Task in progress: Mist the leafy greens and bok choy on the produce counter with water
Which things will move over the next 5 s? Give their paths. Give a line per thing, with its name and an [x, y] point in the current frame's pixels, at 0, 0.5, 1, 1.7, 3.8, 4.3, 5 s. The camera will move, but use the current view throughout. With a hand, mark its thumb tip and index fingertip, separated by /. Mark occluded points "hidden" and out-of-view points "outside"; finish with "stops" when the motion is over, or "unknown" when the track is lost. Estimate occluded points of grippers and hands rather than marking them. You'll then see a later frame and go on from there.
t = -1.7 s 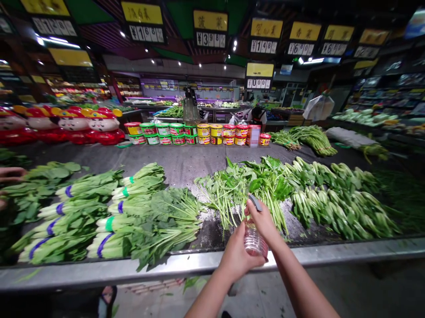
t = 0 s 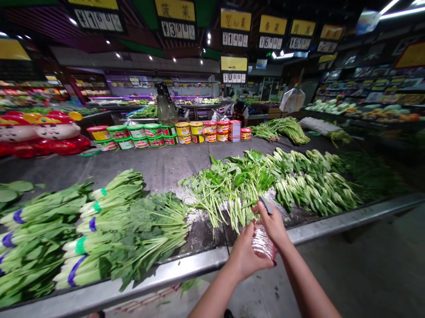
clear pink spray bottle with gray nozzle: [263, 234] [269, 236] [265, 241] [229, 228] [237, 236] [245, 249] [243, 232]
right hand: [258, 203]/[254, 209] [264, 205]/[260, 207] [260, 208]/[256, 214] [217, 199]/[218, 206] [223, 206]/[224, 215] [232, 218]/[232, 226] [233, 207]/[232, 204]

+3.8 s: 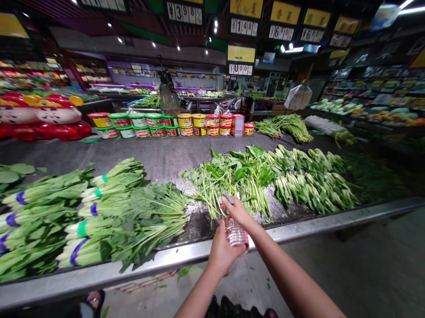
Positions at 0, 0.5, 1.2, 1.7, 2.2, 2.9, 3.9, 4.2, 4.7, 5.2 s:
clear pink spray bottle with gray nozzle: [234, 227] [241, 240] [241, 224] [241, 220] [250, 215] [268, 215] [275, 215] [276, 220] [272, 236] [276, 247]
right hand: [222, 198]/[223, 207] [231, 210]/[230, 218] [233, 199]/[231, 196] [234, 193]/[230, 193] [244, 187]/[241, 188] [264, 189]/[260, 183] [273, 186]/[267, 190] [274, 191]/[268, 188] [266, 204]/[261, 208] [269, 214]/[264, 216]

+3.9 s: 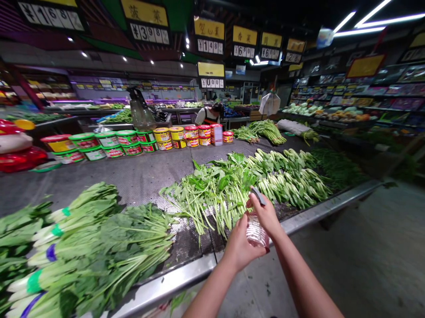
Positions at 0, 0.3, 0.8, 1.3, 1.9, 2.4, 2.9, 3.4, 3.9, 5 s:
clear pink spray bottle with gray nozzle: [257, 223] [259, 228] [258, 245] [263, 256] [276, 258] [281, 241] [282, 231] [276, 208] [275, 201] [270, 200]
left hand: [268, 252]/[254, 216] [271, 259]/[253, 218] [270, 277]/[251, 234] [278, 293]/[258, 247] [290, 293]/[271, 249] [298, 273]/[271, 232] [300, 260]/[272, 223] [293, 229]/[266, 202] [291, 220]/[265, 196] [287, 218]/[260, 194]
right hand: [252, 195]/[247, 198] [253, 199]/[249, 197] [248, 213]/[245, 217] [252, 223]/[249, 225] [265, 223]/[263, 230] [272, 213]/[266, 216] [271, 204]/[267, 209] [267, 185]/[262, 191] [265, 179]/[261, 184] [262, 180]/[255, 181]

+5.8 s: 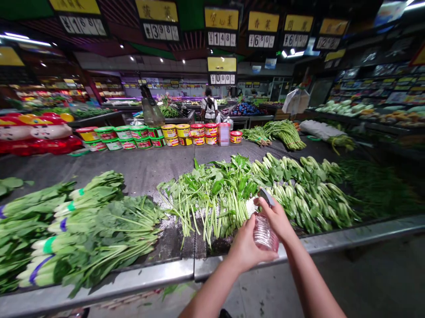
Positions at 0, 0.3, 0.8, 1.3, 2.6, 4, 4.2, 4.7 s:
clear pink spray bottle with gray nozzle: [266, 227] [272, 231] [278, 237] [279, 254] [268, 236] [261, 242] stops
left hand: [279, 260]/[258, 215] [288, 268]/[263, 218] [292, 275]/[269, 223] [291, 294]/[272, 241] [279, 267]/[269, 225] [264, 215]/[263, 213] [264, 213]/[260, 211] [264, 210]/[259, 212]
right hand: [260, 199]/[256, 197] [267, 202]/[263, 202] [276, 211]/[271, 202] [277, 225]/[274, 215] [277, 243]/[270, 220] [260, 258]/[259, 228] [261, 260]/[259, 229] [266, 260]/[261, 228]

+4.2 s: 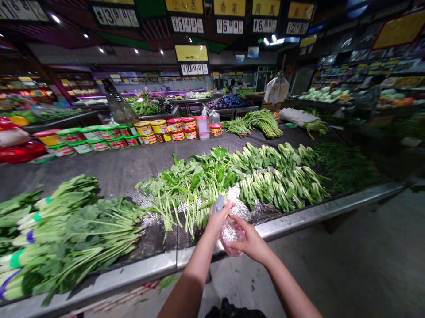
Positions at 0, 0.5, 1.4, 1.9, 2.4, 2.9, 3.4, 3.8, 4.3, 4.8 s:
clear pink spray bottle with gray nozzle: [229, 229] [232, 228] [241, 228] [237, 215] [231, 218] [226, 221] [225, 228] [254, 225] [285, 216] [275, 207]
left hand: [231, 201]/[230, 200] [232, 199]/[229, 201] [237, 198]/[238, 203] [237, 187]/[240, 191] [238, 189]/[236, 196] [235, 193]/[235, 199] [234, 198]/[234, 203] [254, 193]/[254, 199] [278, 186]/[273, 191] unknown
right hand: [228, 245]/[230, 217] [232, 244]/[231, 215] [245, 242]/[241, 216] [235, 230]/[238, 206] [225, 232]/[232, 215] [219, 233]/[227, 220] [221, 242]/[228, 229] [255, 239]/[250, 219] [291, 235]/[277, 206] [282, 217]/[270, 194]

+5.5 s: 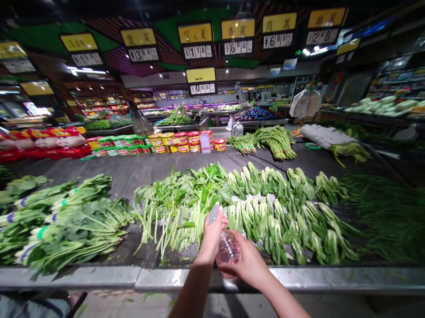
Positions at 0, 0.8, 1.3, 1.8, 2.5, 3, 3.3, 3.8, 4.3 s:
clear pink spray bottle with gray nozzle: [226, 246] [265, 237] [259, 247] [248, 264] [241, 284] [242, 286] [244, 287] [248, 285] [263, 269]
left hand: [223, 206]/[224, 216] [258, 199]/[258, 207] [251, 207]/[251, 213] unknown
right hand: [221, 268]/[229, 231] [265, 260]/[263, 223] [262, 273]/[254, 231] [250, 295]/[242, 254] [244, 314]/[238, 288] [246, 312]/[244, 290] [247, 310]/[244, 289] [252, 302]/[250, 287] [274, 270]/[271, 259]

